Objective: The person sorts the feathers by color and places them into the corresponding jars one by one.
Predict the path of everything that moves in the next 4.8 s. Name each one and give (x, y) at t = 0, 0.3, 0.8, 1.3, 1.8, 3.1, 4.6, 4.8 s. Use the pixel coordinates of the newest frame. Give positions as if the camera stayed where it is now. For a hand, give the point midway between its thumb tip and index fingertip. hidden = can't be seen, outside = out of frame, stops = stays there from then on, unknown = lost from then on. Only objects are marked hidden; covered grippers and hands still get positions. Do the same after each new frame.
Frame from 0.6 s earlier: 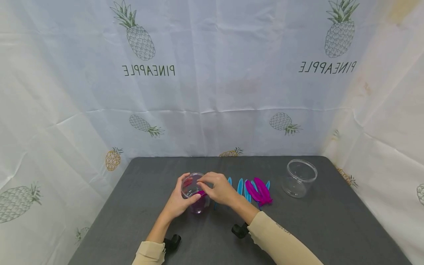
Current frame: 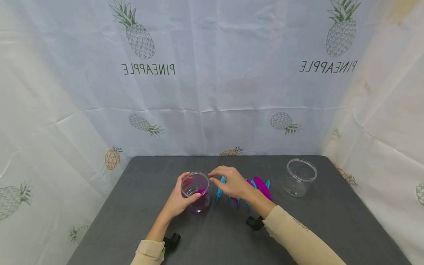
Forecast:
magenta feather: (234, 199) (234, 199) (234, 199) (234, 199) (234, 199) (232, 191) (230, 190) (229, 188)
right hand: (209, 181) (215, 181) (223, 187) (227, 193) (231, 198) (231, 206) (225, 181) (225, 179)

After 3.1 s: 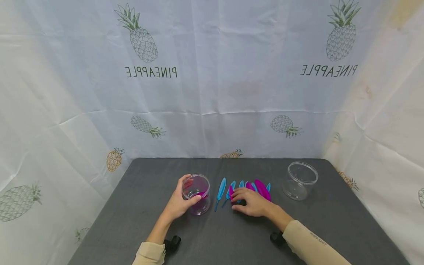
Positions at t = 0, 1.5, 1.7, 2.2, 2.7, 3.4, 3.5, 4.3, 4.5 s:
magenta feather: (232, 193) (230, 191) (229, 190) (225, 184) (221, 178) (215, 172) (213, 172) (204, 179) (202, 180)
right hand: (231, 208) (226, 184) (225, 181) (225, 175) (222, 169) (217, 164) (215, 165) (204, 173) (203, 174)

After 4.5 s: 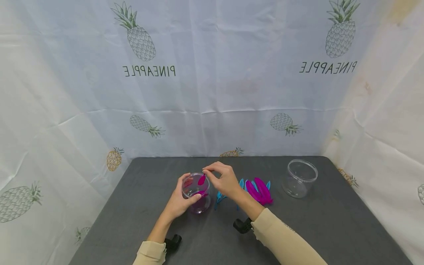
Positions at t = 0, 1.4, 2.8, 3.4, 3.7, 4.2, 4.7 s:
magenta feather: (201, 180) (201, 192) hidden hidden hidden hidden hidden
right hand: (202, 173) (198, 186) (232, 190) (247, 190) (255, 190) (263, 193) (266, 201)

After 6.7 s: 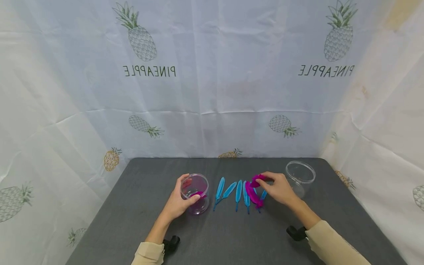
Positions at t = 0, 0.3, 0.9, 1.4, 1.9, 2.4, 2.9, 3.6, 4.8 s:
magenta feather: (257, 180) (251, 176) (236, 170) (222, 166) (211, 164) (203, 170) (201, 178) (198, 182) (199, 195)
right hand: (258, 183) (251, 178) (237, 171) (224, 167) (212, 165) (204, 171) (200, 178) (197, 183) (203, 184)

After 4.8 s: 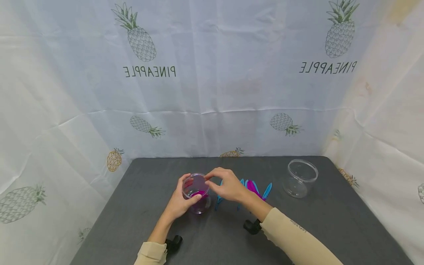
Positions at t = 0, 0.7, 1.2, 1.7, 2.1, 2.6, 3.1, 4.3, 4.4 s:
right hand: (204, 183) (222, 186) (233, 189) (245, 192) (254, 195) (260, 202) (260, 204) (256, 204) (256, 203)

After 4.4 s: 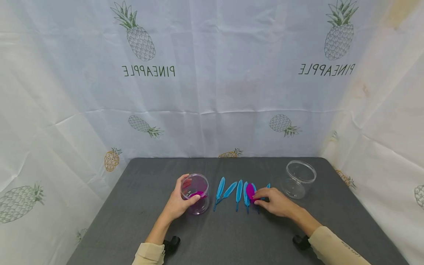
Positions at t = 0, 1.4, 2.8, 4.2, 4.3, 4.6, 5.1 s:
magenta feather: (250, 192) (244, 175) (218, 163) (198, 177) (198, 178) (198, 181) (197, 185)
right hand: (254, 204) (248, 175) (223, 164) (200, 177) (199, 178) (198, 180) (196, 185)

